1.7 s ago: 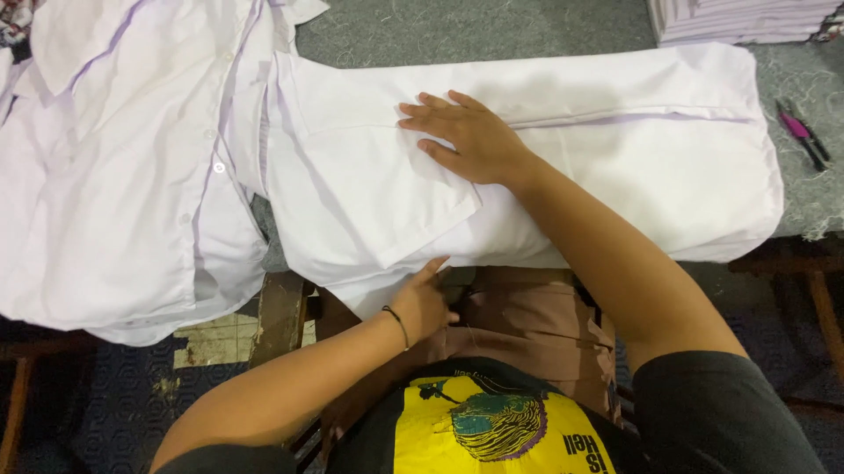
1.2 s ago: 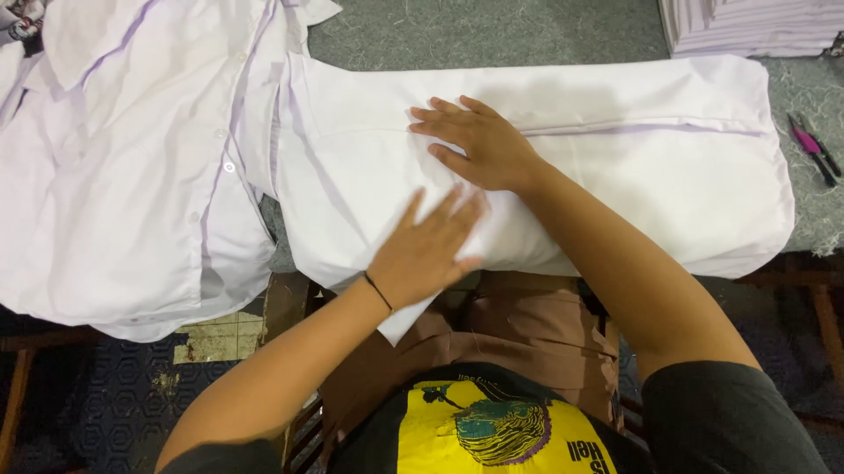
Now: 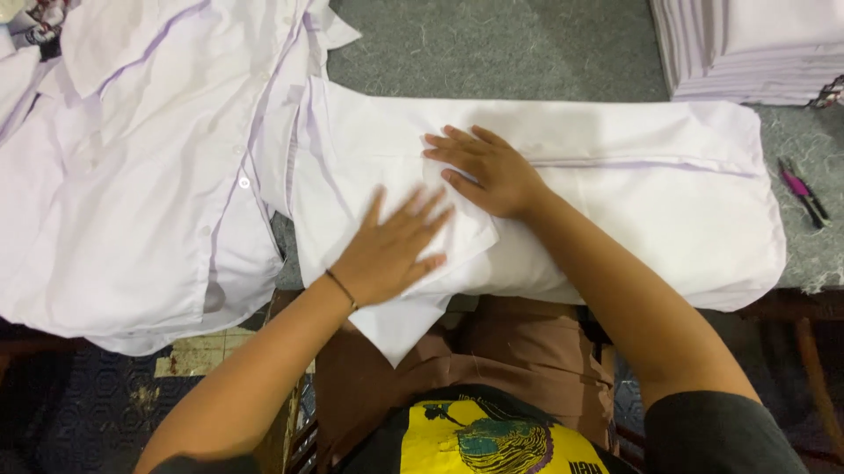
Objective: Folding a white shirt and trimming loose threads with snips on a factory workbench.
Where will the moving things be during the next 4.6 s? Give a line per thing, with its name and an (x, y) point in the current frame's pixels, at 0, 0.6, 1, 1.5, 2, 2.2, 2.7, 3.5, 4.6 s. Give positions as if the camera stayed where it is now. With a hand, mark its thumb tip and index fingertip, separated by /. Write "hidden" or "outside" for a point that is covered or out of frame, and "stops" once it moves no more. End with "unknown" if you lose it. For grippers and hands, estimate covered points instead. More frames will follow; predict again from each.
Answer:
left hand: (446, 264)/(453, 212) (360, 249)/(391, 230) (370, 253)/(383, 239) (375, 202)/(374, 203) (371, 153)/(363, 169) (369, 152)/(358, 169) (387, 148)/(375, 142) (393, 145)/(382, 110) (361, 183)/(349, 142)
right hand: (444, 173)/(427, 155) (496, 210)/(463, 202) (496, 223)/(478, 209) (507, 192)/(494, 191) (498, 163)/(507, 187) (488, 153)/(495, 177) (476, 145)/(488, 143) (484, 158)/(501, 120) (528, 189)/(552, 136)

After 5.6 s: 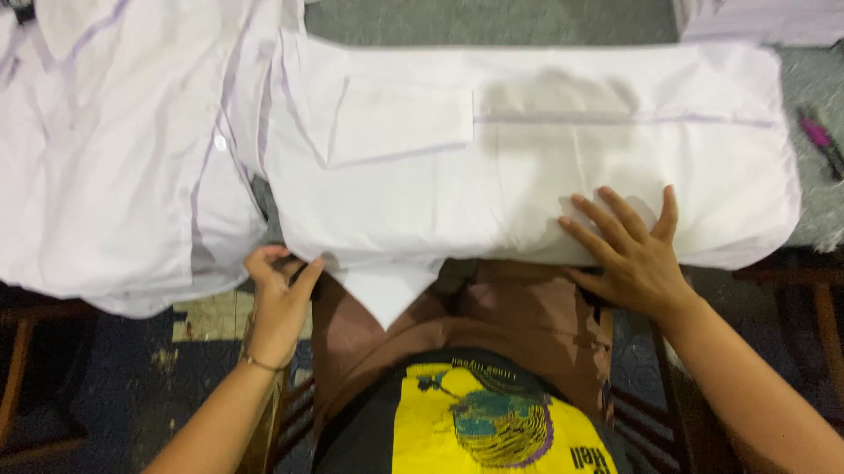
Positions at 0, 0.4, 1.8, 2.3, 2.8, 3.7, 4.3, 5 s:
white shirt with badge: (527, 158) (526, 158) (526, 112) (530, 118) (536, 121) (547, 117) (531, 123) (543, 125)
left hand: (316, 258)/(281, 252) (391, 308)/(373, 288) (322, 66)/(330, 72) (291, 109)/(299, 91) (303, 153)/(292, 157) (440, 152)/(438, 120) (449, 159)/(443, 119) (449, 164)/(447, 120)
right hand: (561, 264)/(558, 217) (596, 246)/(572, 235) (768, 124)/(789, 145) (778, 130)/(794, 161) (795, 141)/(806, 186) (490, 189)/(495, 157) (751, 189)/(805, 164) (687, 178)/(725, 136)

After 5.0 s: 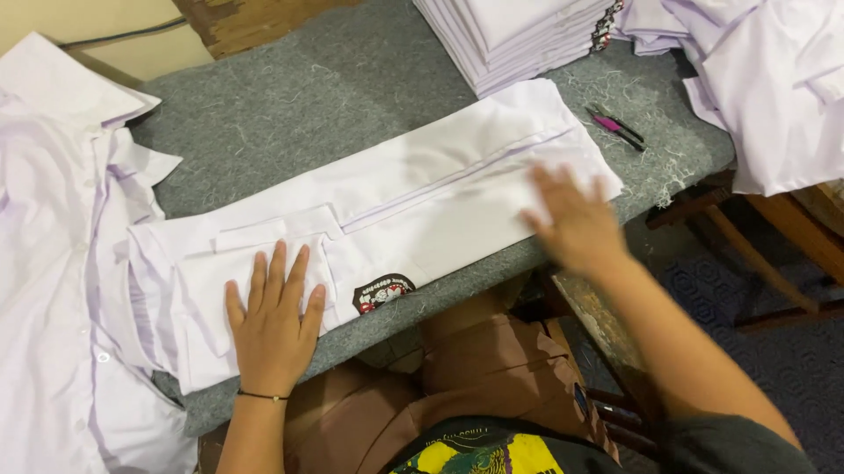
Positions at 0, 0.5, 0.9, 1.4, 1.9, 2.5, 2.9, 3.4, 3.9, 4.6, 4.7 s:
white shirt with badge: (389, 217) (387, 219) (380, 218) (379, 218) (381, 218) (386, 215) (375, 224) (386, 218) (395, 213) (408, 208) (404, 209)
left hand: (320, 288)/(305, 249) (377, 279)/(377, 236) (503, 252)/(487, 203) (514, 256)/(498, 208) (537, 267)/(528, 210) (476, 309)/(466, 253) (276, 346)/(283, 321) (185, 353)/(161, 313) (198, 349)/(174, 302) (274, 319)/(259, 283) (269, 317)/(256, 284)
right hand: (519, 211)/(530, 167) (444, 256)/(426, 230) (495, 234)/(477, 207) (505, 203)/(503, 168) (547, 181)/(545, 144) (540, 200)/(536, 160) (409, 266)/(386, 247) (296, 240)/(285, 233) (294, 170)/(298, 167) (298, 170)/(302, 158) (289, 181)/(294, 163)

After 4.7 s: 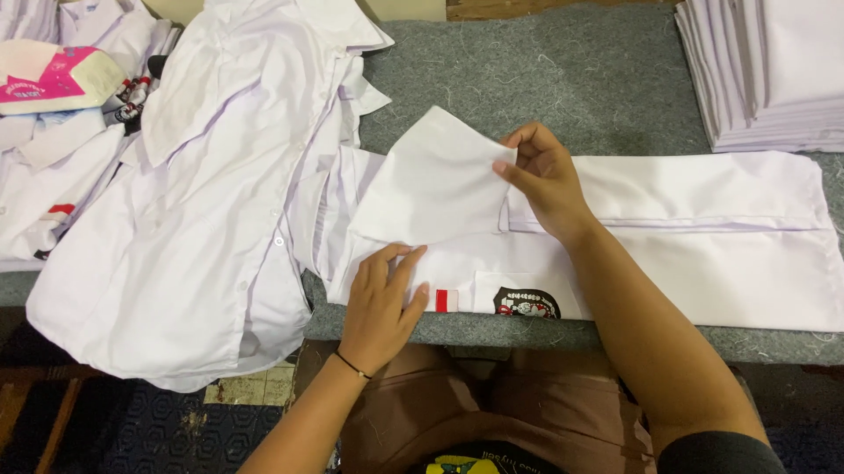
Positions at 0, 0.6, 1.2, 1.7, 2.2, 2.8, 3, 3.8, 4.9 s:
left hand: (423, 283)/(423, 247) (367, 253)/(360, 217) (341, 272)/(327, 240) (314, 309)/(306, 283) (331, 308)/(327, 317) (323, 310)/(317, 310) (323, 313)/(318, 301) (322, 304)/(323, 298) (404, 250)/(390, 207)
right hand: (497, 166)/(509, 151) (470, 245)/(452, 223) (480, 235)/(473, 219) (764, 279)/(788, 263) (823, 294)/outside (829, 291)/outside (835, 292)/outside outside (490, 299)/(491, 246)

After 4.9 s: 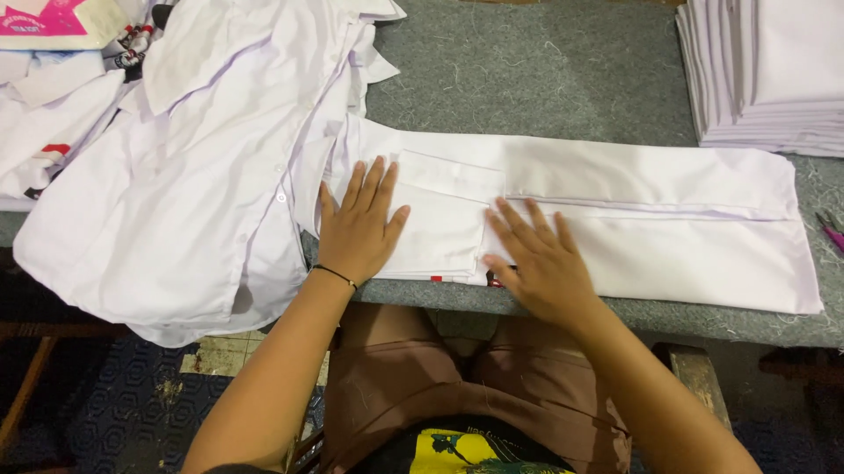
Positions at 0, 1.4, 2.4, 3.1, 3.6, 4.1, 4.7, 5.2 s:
left hand: (407, 209)/(396, 168) (464, 206)/(454, 169) (462, 204)/(452, 168) (462, 204)/(451, 167) (466, 205)/(455, 171) stops
right hand: (486, 261)/(491, 212) (776, 212)/(804, 189) (794, 144)/(808, 146) (715, 155)/(714, 153) (468, 192)/(484, 153) (697, 188)/(726, 160) (556, 207)/(572, 174) (576, 222)/(594, 181)

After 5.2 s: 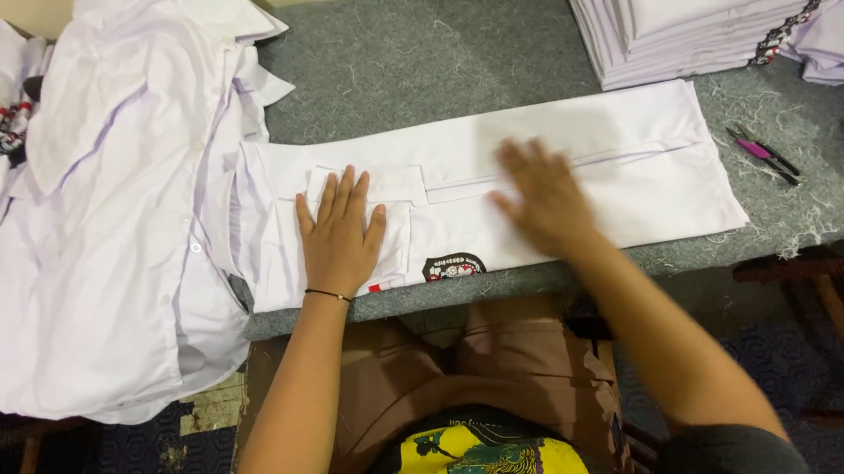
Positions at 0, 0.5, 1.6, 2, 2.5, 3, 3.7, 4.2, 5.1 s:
white shirt with badge: (477, 194) (477, 194) (478, 185) (477, 177) (482, 175) (484, 176) (485, 179) (486, 179) (488, 172)
pink and black thread snips: (761, 154) (761, 154) (761, 154) (761, 154) (755, 145) (693, 112) (598, 149) (595, 152) (609, 142)
left hand: (380, 207)/(366, 178) (381, 211)/(365, 178) (559, 157)/(564, 141) (567, 152)/(570, 144) (566, 134)/(560, 141) (564, 133)/(561, 140) (565, 133)/(561, 138) (564, 137)/(560, 143) (559, 114)/(558, 123)
right hand: (496, 196)/(500, 152) (623, 156)/(621, 141) (585, 148)/(586, 145) (695, 123)/(702, 104) (746, 142)/(754, 134) (689, 117)/(681, 116) (590, 156)/(597, 141) (589, 156)/(592, 148) (599, 148)/(598, 134)

